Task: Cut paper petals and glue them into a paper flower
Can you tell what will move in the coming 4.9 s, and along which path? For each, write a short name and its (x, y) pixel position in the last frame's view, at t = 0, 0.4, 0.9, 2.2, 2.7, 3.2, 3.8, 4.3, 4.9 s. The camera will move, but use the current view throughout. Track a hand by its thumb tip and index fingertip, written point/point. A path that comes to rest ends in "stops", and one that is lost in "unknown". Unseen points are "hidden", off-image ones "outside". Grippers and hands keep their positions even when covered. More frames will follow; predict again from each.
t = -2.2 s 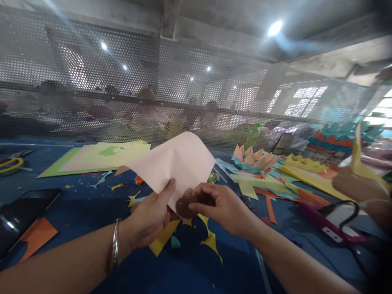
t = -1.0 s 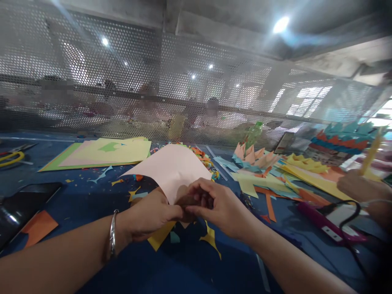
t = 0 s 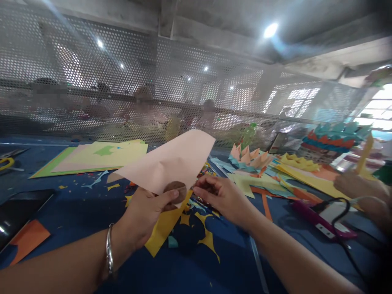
large pink paper sheet: (168, 163) (168, 165) (164, 163) (150, 168) (154, 167) (160, 159) (164, 160) (165, 158) (170, 157)
brown cardboard circle template: (175, 193) (175, 193) (172, 190) (175, 178) (176, 178) (174, 180) stops
small metal scissors: (202, 207) (201, 201) (206, 189) (189, 179) (190, 179) (192, 180) (193, 181) (192, 183) (192, 184)
left hand: (184, 190)/(180, 177) (182, 191)/(176, 178) (179, 188)/(177, 180) (177, 180)/(175, 171) (178, 178)/(179, 171) (179, 178)/(178, 167) (181, 181)/(184, 173) (179, 182)/(175, 163) (180, 181)/(176, 163)
right hand: (195, 191)/(197, 197) (210, 204)/(209, 206) (210, 194)/(212, 198) (192, 181)/(197, 194) (193, 180)/(197, 194) (196, 182)/(199, 195) (196, 184)/(200, 196) stops

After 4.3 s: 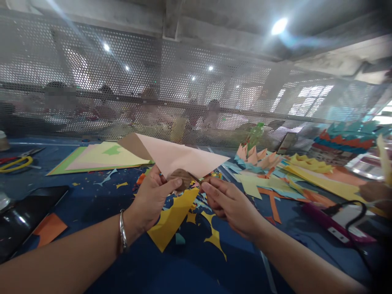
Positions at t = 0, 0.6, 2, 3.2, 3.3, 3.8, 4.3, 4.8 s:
large pink paper sheet: (173, 157) (177, 156) (177, 155) (183, 159) (183, 159) (181, 158) (177, 157) (183, 159)

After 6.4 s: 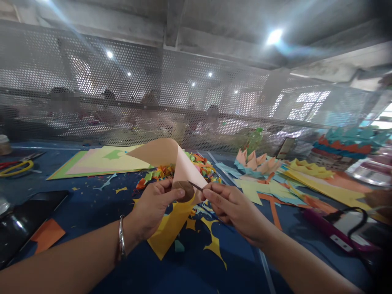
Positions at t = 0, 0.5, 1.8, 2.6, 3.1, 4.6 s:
large pink paper sheet: (176, 159) (181, 164) (181, 166) (173, 168) stops
left hand: (188, 192)/(191, 188) (188, 193)/(190, 186) (190, 196)/(184, 193) (193, 199)/(191, 194) (193, 198)/(194, 192) (190, 201)/(192, 195)

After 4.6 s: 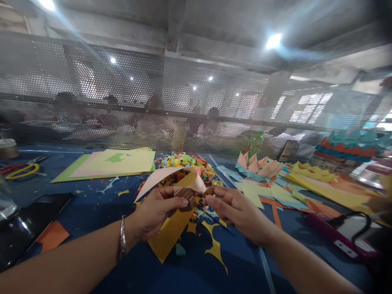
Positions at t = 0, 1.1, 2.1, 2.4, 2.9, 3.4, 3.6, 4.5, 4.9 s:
large pink paper sheet: (171, 172) (168, 174) (169, 178) (171, 183) stops
brown cardboard circle template: (186, 198) (187, 203) (222, 252) (196, 210) (178, 190) (189, 202) stops
small metal scissors: (203, 195) (202, 195) (206, 179) (213, 191) (206, 200) stops
left hand: (191, 204)/(193, 199) (195, 212)/(198, 204) (218, 249)/(230, 250) (198, 216)/(206, 211) (183, 191)/(184, 190) (196, 201)/(194, 199) (197, 201)/(195, 200) (196, 203)/(199, 204) (195, 203)/(199, 203)
right hand: (206, 196)/(204, 206) (206, 195)/(202, 204) (209, 184)/(204, 186) (202, 196)/(201, 197) (212, 207)/(214, 220) (208, 197)/(213, 214) (208, 198)/(214, 214) (210, 199)/(219, 217) (210, 200)/(220, 217)

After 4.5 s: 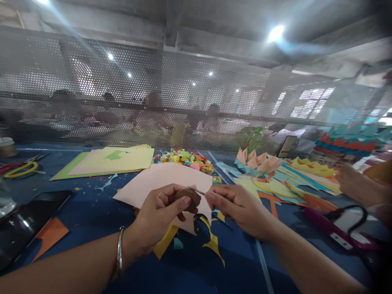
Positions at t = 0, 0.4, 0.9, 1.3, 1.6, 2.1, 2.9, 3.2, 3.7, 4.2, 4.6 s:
large pink paper sheet: (165, 181) (165, 181) (165, 181) (165, 181) (165, 181) (165, 181) (165, 181) (165, 181) (163, 179) (162, 178) (168, 162)
brown cardboard circle template: (187, 198) (186, 198) (186, 201) (182, 193) (182, 193) (185, 195) (199, 233) (190, 237) (192, 240) stops
small metal scissors: (203, 194) (203, 194) (202, 195) (204, 182) (203, 183) (200, 190) (205, 180) (204, 180) (204, 181) (203, 181) (207, 177)
left hand: (193, 199)/(196, 200) (192, 198)/(196, 199) (192, 201)/(197, 204) (187, 190)/(191, 194) (187, 191)/(186, 190) (190, 193)/(185, 193) (203, 231)/(203, 236) (185, 222)/(189, 230) unknown
right hand: (206, 194)/(216, 212) (207, 196)/(217, 212) (203, 195)/(216, 212) (207, 184)/(213, 201) (207, 183)/(212, 200) (203, 191)/(211, 209) (210, 182)/(215, 198) (209, 184)/(215, 198) (207, 185)/(215, 199) (206, 185)/(216, 197) (209, 182)/(213, 193)

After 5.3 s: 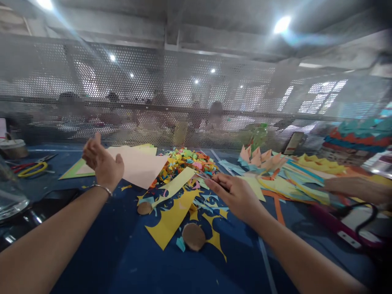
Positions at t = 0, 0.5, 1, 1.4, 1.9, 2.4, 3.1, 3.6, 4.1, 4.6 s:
brown cardboard circle template: (194, 236) (194, 236) (194, 236) (197, 238) (168, 213) (142, 192) stops
small metal scissors: (205, 176) (205, 177) (204, 177) (207, 189) (205, 196) (206, 198) (206, 202) hidden hidden hidden
golden yellow paper strip: (171, 220) (182, 205) (167, 190) (155, 179) stops
small pink paper circle: hidden hidden hidden hidden (193, 236) (194, 235) (185, 197) (189, 202) stops
left hand: (124, 155)/(106, 138) (181, 216)/(182, 200) (158, 177)/(166, 176) (205, 263)/(200, 236) (163, 200)/(168, 194) (194, 237)/(193, 227) (188, 199)/(186, 195) (190, 206)/(197, 203) (198, 203)/(198, 204) (196, 202)/(193, 204)
right hand: (206, 182)/(216, 194) (206, 183)/(214, 194) (205, 183)/(217, 195) (201, 192)/(217, 202) (201, 197)/(215, 207) (204, 197)/(218, 207) (206, 205)/(217, 207) (200, 200)/(198, 204) stops

